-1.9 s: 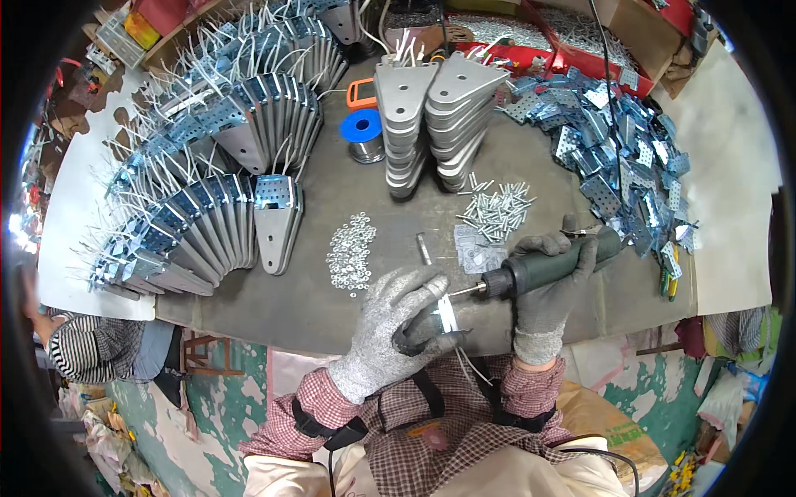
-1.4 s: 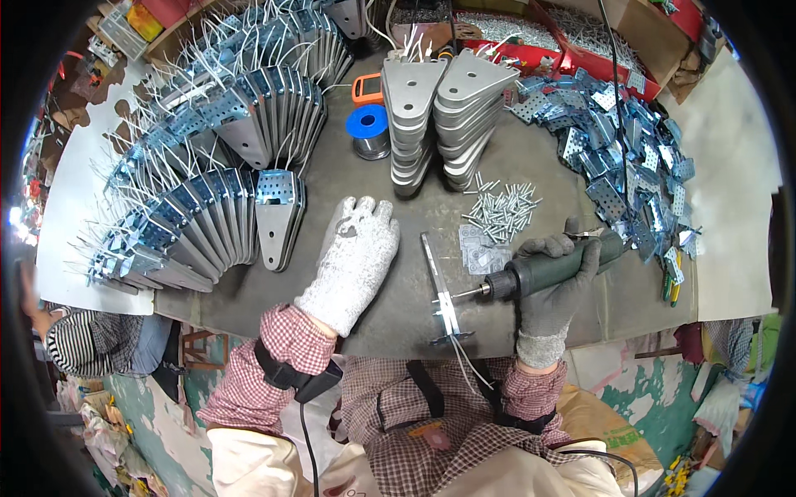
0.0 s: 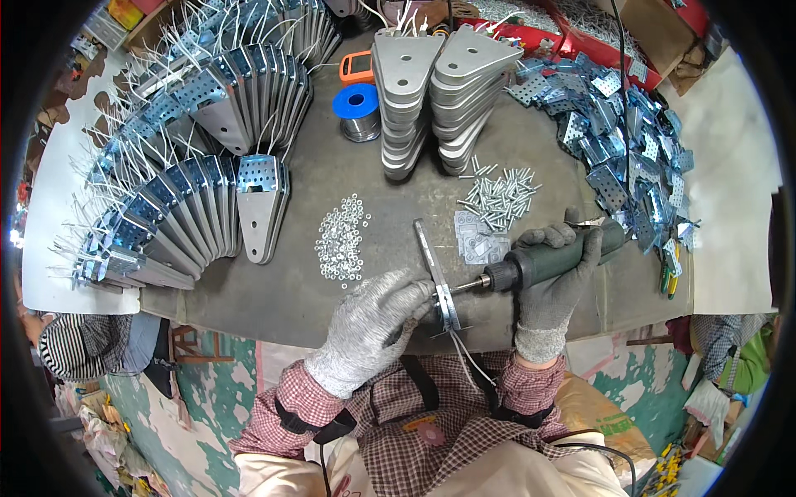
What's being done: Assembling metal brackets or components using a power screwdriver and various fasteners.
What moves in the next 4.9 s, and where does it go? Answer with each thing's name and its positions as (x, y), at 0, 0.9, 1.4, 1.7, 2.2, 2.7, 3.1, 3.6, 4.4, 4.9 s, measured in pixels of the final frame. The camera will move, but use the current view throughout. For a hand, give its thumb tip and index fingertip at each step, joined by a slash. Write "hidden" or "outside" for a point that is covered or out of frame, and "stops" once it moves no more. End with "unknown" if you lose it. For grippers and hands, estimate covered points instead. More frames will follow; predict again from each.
dark green power screwdriver: (550, 260) (554, 260) (555, 260) (555, 260) (556, 261) (561, 253) (570, 245) (611, 243) (618, 245) (618, 245)
gray triangular wired plate with blue brackets: (439, 281) (440, 280) (442, 279) (440, 280) (442, 280) (434, 287) (437, 285) (428, 290) (255, 211) (245, 219)
left hand: (423, 306)/(427, 289) (425, 310)/(431, 287) (428, 307)/(428, 286) (428, 300)/(426, 304) (415, 314)/(421, 288) (423, 306)/(434, 289) (425, 299)/(440, 278) (417, 311)/(423, 259) (281, 248)/(236, 226) (520, 67)/(474, 26)
right hand: (599, 234)/(576, 211) (605, 240)/(585, 219) (603, 238)/(582, 215) (601, 237)/(579, 216) (600, 237)/(580, 224) (597, 238)/(573, 234) (591, 235)/(566, 219) (624, 260)/(633, 222) (607, 194)/(611, 156) (598, 230)/(594, 218)

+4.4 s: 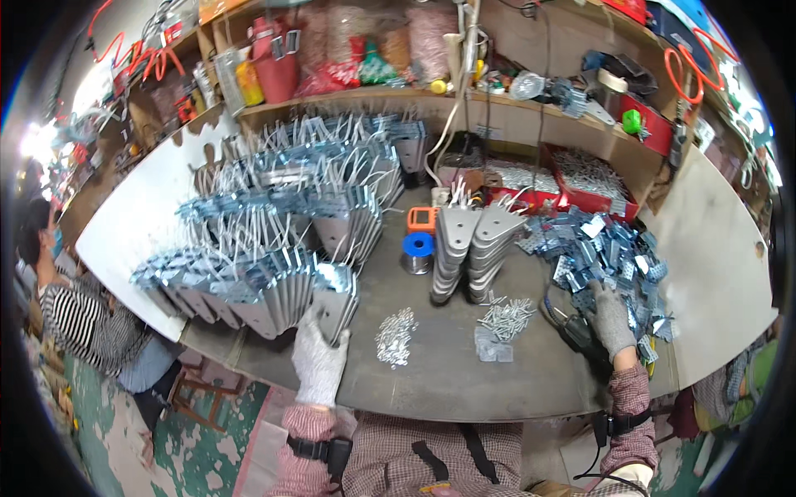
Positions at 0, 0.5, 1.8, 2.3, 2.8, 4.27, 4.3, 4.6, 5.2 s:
gray triangular plate with white wires: (496, 225) (495, 217) (479, 369) (480, 370) (481, 369) (476, 376) stops
blue perforated metal bracket: hidden hidden (506, 370) (506, 370) (531, 356) hidden hidden hidden hidden
left hand: (343, 334)/(314, 307) (526, 229)/(501, 201) (492, 402)/(494, 344) (493, 400)/(493, 343) (491, 398)/(489, 340) (491, 406)/(484, 352) (492, 406)/(485, 353) (492, 403)/(486, 349) (482, 403)/(492, 345)
right hand: (591, 314)/(594, 283) (577, 335)/(574, 327) (526, 315)/(526, 300) (521, 315)/(524, 299) (535, 357)/(541, 335) (580, 165)/(575, 152) (577, 195)/(571, 184) (540, 261)/(530, 244) (516, 395)/(511, 387)

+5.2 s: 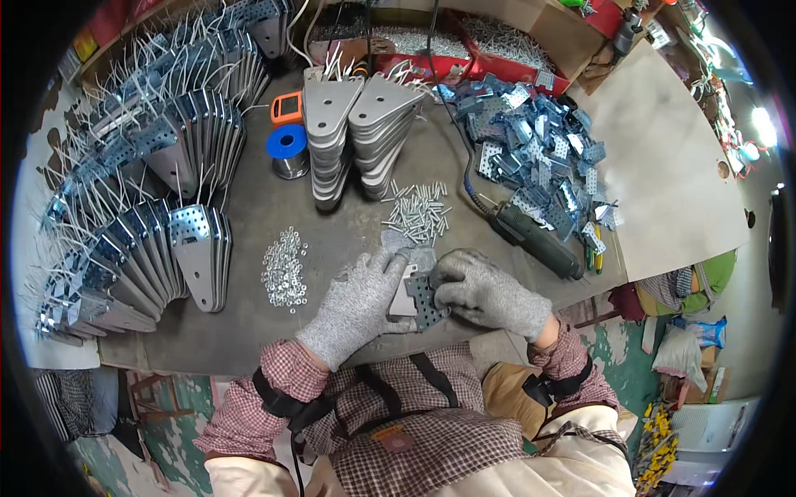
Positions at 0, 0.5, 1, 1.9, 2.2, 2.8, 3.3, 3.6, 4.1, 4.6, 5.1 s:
gray triangular plate with white wires: (398, 298) (400, 292) (401, 294) (403, 294) (401, 293) (401, 289) (402, 295) (399, 292) (404, 290) (401, 292) (418, 308)
left hand: (413, 324)/(407, 251) (426, 328)/(416, 253) (421, 325)/(406, 255) (424, 323)/(409, 253) (424, 322)/(405, 254) (422, 319)/(407, 249) (421, 320)/(405, 253) (416, 315)/(401, 250) (424, 318)/(419, 250) (420, 318)/(420, 247) (438, 329)/(412, 275)
right hand: (452, 311)/(444, 303) (455, 265)/(444, 253) (456, 232)/(448, 209) (450, 249)/(454, 236) (419, 271)/(422, 254) (489, 455)/(466, 452) (488, 434)/(457, 427) (502, 456)/(464, 446) (433, 208)/(435, 191) (430, 314)/(422, 297) (424, 342)/(424, 306)

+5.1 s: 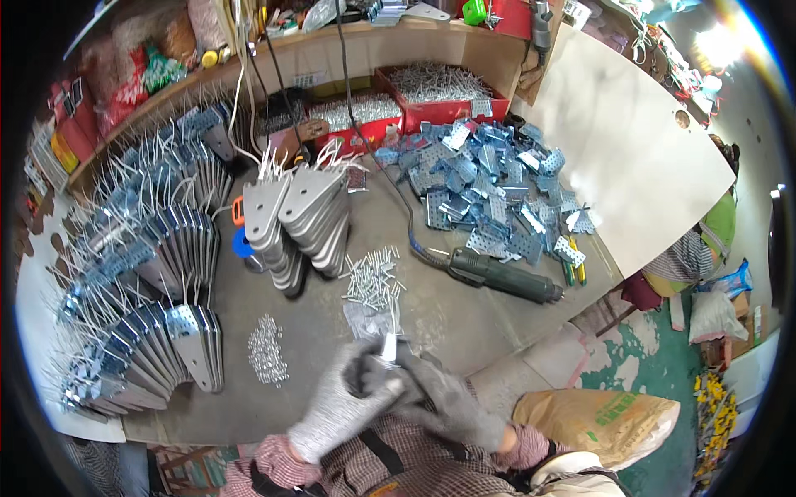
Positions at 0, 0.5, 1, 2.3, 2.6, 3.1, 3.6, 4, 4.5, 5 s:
dark green power screwdriver: (502, 276) (502, 276) (502, 276) (502, 276) (520, 243) (457, 314) stops
gray triangular plate with white wires: (391, 368) (463, 323) (399, 372) (372, 379) stops
blue perforated metal bracket: (392, 348) (464, 302) (384, 331) (358, 353) (366, 353) (360, 356) (361, 355) (363, 355) (367, 355) (361, 356)
left hand: (405, 385)/(379, 339) (442, 225)/(442, 214) (361, 376)/(355, 333) (378, 402)/(354, 362) (381, 404)/(357, 361) (381, 410)/(356, 362) (375, 405)/(357, 365) (288, 333)/(284, 324) (365, 383)/(347, 371) (378, 393)/(362, 381)
right hand: (406, 398)/(399, 365) (455, 344)/(476, 304) (405, 369)/(384, 326) (449, 341)/(446, 297) (516, 268)/(525, 235) (498, 281)/(471, 273) (494, 283)/(469, 267) (493, 278)/(464, 264) (492, 278)/(465, 267) (488, 276)/(465, 280)

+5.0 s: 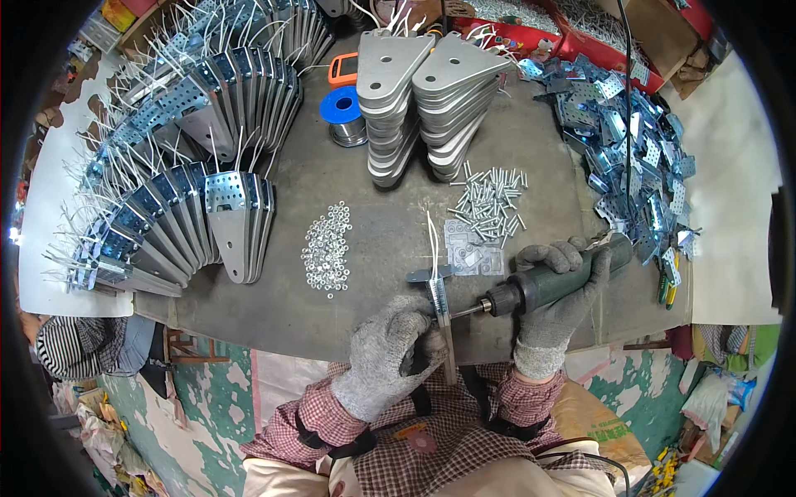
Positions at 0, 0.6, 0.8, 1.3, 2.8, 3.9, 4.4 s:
gray triangular plate with white wires: (444, 326) (440, 330) (444, 334) (434, 330) (427, 294) stops
blue perforated metal bracket: (442, 293) (437, 299) (439, 301) (427, 296) (439, 324) stops
blue perforated metal bracket: (432, 293) (430, 300) (432, 303) (417, 298) (431, 326) stops
left hand: (441, 341)/(429, 322) (435, 342)/(434, 318) (445, 336)/(441, 310) (430, 346)/(408, 310) (422, 331)/(410, 308) (425, 325)/(411, 306) (407, 325)/(417, 300)
right hand: (609, 253)/(587, 247) (613, 256)/(591, 248) (612, 258)/(591, 252) (596, 249)/(572, 232) (600, 246)/(572, 221) (599, 246)/(570, 224) (597, 246)/(569, 227)

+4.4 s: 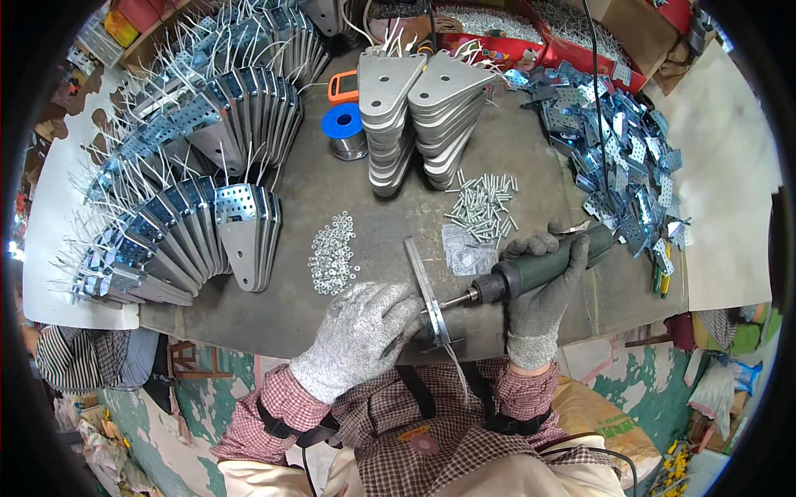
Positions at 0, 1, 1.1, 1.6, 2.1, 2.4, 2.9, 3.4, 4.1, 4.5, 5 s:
dark green power screwdriver: (541, 270) (546, 271) (544, 268) (595, 245) (607, 253) stops
gray triangular plate with white wires: (428, 296) (431, 300) (431, 297) (428, 315) (241, 237) (260, 215) (248, 226) (235, 230) stops
gray triangular plate with white wires: (446, 81) (446, 81) (446, 81) (446, 81) (446, 81) (446, 81) (446, 81) (446, 81) (463, 179) (446, 311) (456, 304)
blue perforated metal bracket: (439, 323) (433, 332) (432, 329) (465, 313) hidden hidden hidden hidden hidden hidden hidden
blue perforated metal bracket: hidden hidden hidden hidden hidden hidden (608, 238) (567, 280) (568, 279) (480, 349) (478, 331)
left hand: (410, 325)/(418, 300) (418, 326)/(430, 310) (417, 323)/(427, 302) (426, 317)/(453, 286) (274, 271)/(231, 253) (288, 257)/(247, 232) (283, 277)/(224, 259) (263, 271)/(203, 247) (467, 255)/(463, 160) (462, 353)/(458, 259) (474, 340)/(476, 262)
right hand: (586, 241)/(558, 225) (583, 257)/(558, 249) (580, 248)/(554, 239) (610, 277)/(618, 238) (609, 200)/(614, 169) (631, 193)/(633, 175) (620, 223)/(617, 210) (576, 254)/(574, 244) (562, 264)/(561, 247) (498, 308)/(493, 284) (514, 224)/(519, 197)

